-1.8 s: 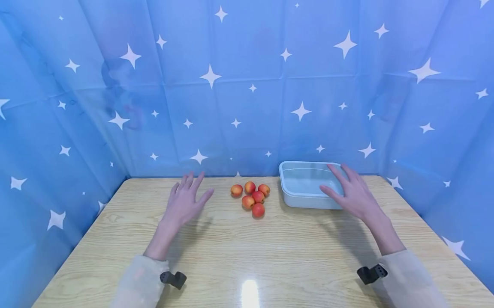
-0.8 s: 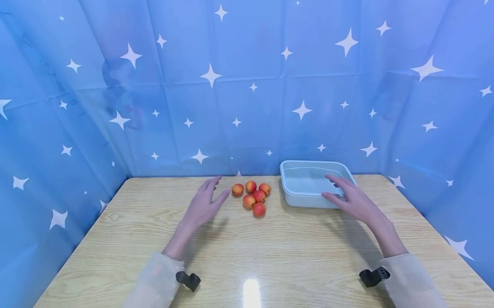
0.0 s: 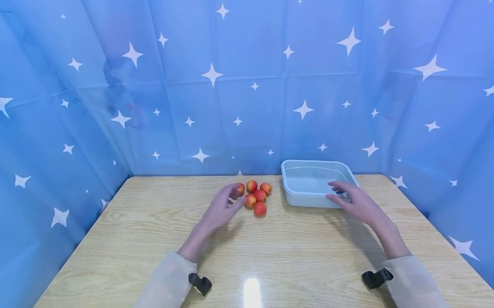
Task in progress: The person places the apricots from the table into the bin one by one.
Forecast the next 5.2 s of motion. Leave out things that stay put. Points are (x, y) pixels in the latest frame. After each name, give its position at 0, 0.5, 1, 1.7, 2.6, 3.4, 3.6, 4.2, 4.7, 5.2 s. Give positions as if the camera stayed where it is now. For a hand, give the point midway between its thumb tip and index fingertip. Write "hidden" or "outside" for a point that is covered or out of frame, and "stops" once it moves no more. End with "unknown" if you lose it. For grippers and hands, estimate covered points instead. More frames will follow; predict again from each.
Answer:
red apricot: (260, 210) (260, 210) (260, 210) (259, 210) (260, 208) (263, 197) (265, 193) (275, 187) (283, 186) (288, 186)
left hand: (250, 193) (259, 201) (266, 203) (270, 209) (270, 208) (273, 197) (274, 193) (285, 187) (292, 186) (297, 184)

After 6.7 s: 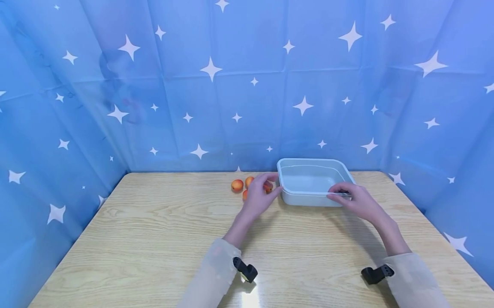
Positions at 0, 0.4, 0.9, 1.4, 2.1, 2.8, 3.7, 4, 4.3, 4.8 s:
orange-red apricot: (246, 196) (246, 196) (246, 196) (246, 196) (246, 196) (247, 197) (250, 192) (253, 188) (256, 186) (262, 183)
left hand: (286, 182) (279, 183) (272, 186) (264, 188) (260, 193) (258, 196) (260, 190) (263, 187) (265, 184) (271, 181)

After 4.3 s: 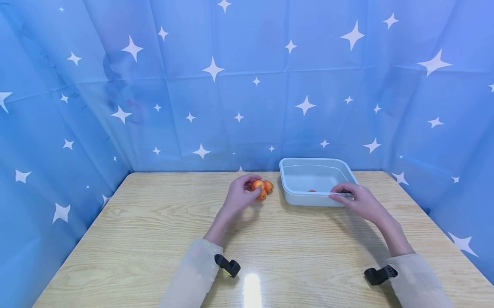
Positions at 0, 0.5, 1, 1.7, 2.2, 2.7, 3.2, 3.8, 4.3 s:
orange-red apricot: (258, 186) (264, 183) (269, 180) (282, 179) (292, 183) (292, 186) stops
left hand: (267, 184) (273, 181) (279, 179) (292, 177) (300, 182) (302, 181) (297, 181) (286, 177) (277, 176)

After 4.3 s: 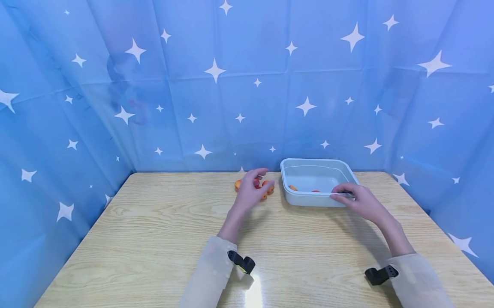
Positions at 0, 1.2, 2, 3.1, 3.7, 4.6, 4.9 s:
orange-red apricot: (262, 194) (262, 194) (261, 194) (259, 185) (263, 179) (282, 180) (288, 179)
left hand: (277, 177) (271, 187) (272, 193) (268, 185) (272, 179) (291, 179) (297, 179)

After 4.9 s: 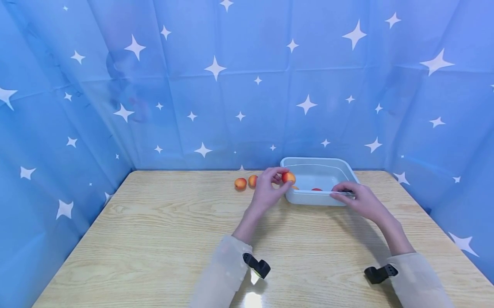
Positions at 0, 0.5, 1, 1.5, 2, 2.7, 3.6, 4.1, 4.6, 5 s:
left hand: (297, 178) (302, 180) (300, 178) (290, 173) (282, 172) (276, 179) (276, 189) (275, 189) (276, 183) (279, 178)

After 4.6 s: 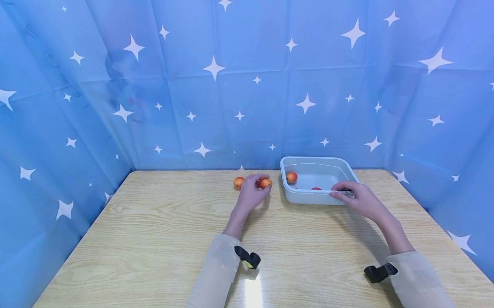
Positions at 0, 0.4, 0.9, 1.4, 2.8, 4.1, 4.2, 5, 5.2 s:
orange-red apricot: (266, 183) (269, 179) (278, 176) (289, 179) (300, 186) stops
left hand: (275, 182) (279, 178) (289, 175) (298, 179) (284, 176) (255, 176) (253, 176) (247, 182) (247, 182)

